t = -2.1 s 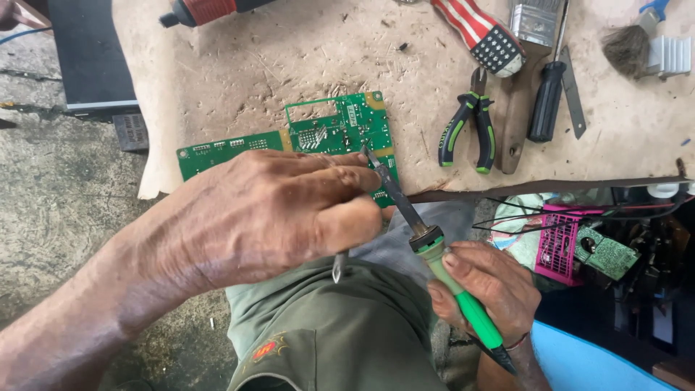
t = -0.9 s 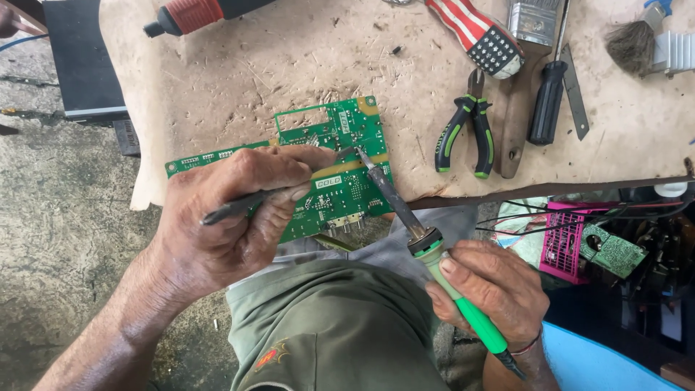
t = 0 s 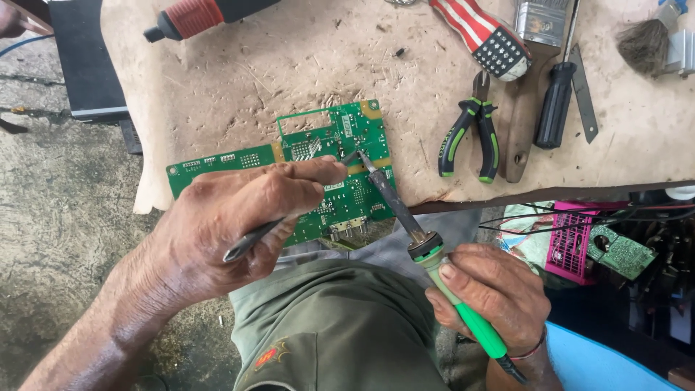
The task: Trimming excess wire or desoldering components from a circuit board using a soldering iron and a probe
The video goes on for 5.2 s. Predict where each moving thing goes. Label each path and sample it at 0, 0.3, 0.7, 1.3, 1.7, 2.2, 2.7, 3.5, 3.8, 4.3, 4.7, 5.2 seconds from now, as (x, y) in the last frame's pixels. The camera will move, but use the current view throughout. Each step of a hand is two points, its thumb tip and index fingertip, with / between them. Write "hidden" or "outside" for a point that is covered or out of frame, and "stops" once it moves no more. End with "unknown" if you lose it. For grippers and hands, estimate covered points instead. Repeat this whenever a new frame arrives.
green-handled soldering iron: (429, 252) (433, 251) (435, 249) (436, 249) (436, 247) (434, 248) (441, 248) (434, 243) (440, 242) stops
long dark metal probe: (289, 209) (309, 216) (341, 196) (292, 192) (307, 230) (311, 193) (284, 190) (289, 182) (284, 180) (281, 182) (292, 186) (347, 231)
left hand: (289, 199)/(314, 202) (275, 200)/(327, 202) (297, 187)/(346, 190) (311, 191)/(322, 187) (317, 207)/(318, 223) (328, 183)/(330, 189) (308, 184)/(311, 180) (309, 175)/(318, 171) (302, 177)/(312, 177) (302, 174)/(305, 177) (310, 171)/(318, 177) (337, 191)/(350, 217)
right hand: (428, 295)/(446, 268) (433, 293)/(449, 266) (436, 294)/(454, 265) (439, 293)/(455, 262) (437, 295)/(455, 262) (436, 295)/(454, 263) (442, 292)/(462, 266) (434, 288)/(451, 260) (445, 286)/(462, 253) (440, 285)/(457, 252) (449, 283)/(465, 249) (443, 285)/(462, 249)

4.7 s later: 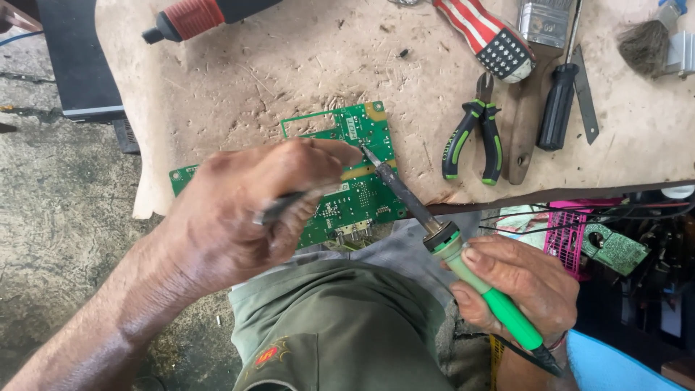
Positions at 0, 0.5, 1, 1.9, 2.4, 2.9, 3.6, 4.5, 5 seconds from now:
green-handled soldering iron: (445, 242) (444, 243) (501, 251) (496, 278) (513, 282) (504, 279) (528, 269) (498, 286) (499, 282)
long dark metal probe: (301, 193) (355, 238) (263, 191) (448, 81) (403, 65) stops
thin piece of solder wire: hidden hidden hidden hidden hidden hidden (446, 341) (433, 331) (431, 340)
left hand: (318, 178)/(326, 183) (345, 197)/(359, 224) (304, 196)/(313, 194) (424, 63)/(416, 79) unknown
right hand: (454, 286)/(471, 251) (448, 287)/(467, 252) (520, 261)/(477, 271) (508, 295)/(477, 290) (528, 298)/(488, 290) (517, 293)/(481, 291) (453, 295)/(511, 309) (473, 335)/(494, 301) (490, 331)/(477, 299)

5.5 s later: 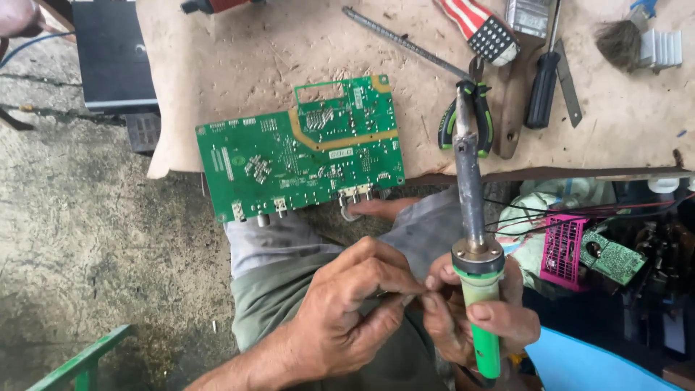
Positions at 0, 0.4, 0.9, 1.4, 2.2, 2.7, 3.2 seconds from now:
green-handled soldering iron: (478, 261) (487, 241) (491, 237) (436, 232) (431, 230) stops
thin piece of solder wire: (421, 291) (408, 270) (380, 196) (356, 134) stops
left hand: (405, 292)/(420, 288) (394, 280)/(396, 276) (340, 152)/(323, 168) (335, 132)/(327, 156) (330, 134)/(326, 154) (335, 134)/(327, 155) (336, 132)/(328, 157)
right hand: (477, 307)/(458, 276) (484, 292)/(472, 260) (503, 262)/(473, 248) (445, 270)/(457, 245) (439, 264)/(449, 241) (438, 263)/(449, 240) (432, 264)/(441, 239)

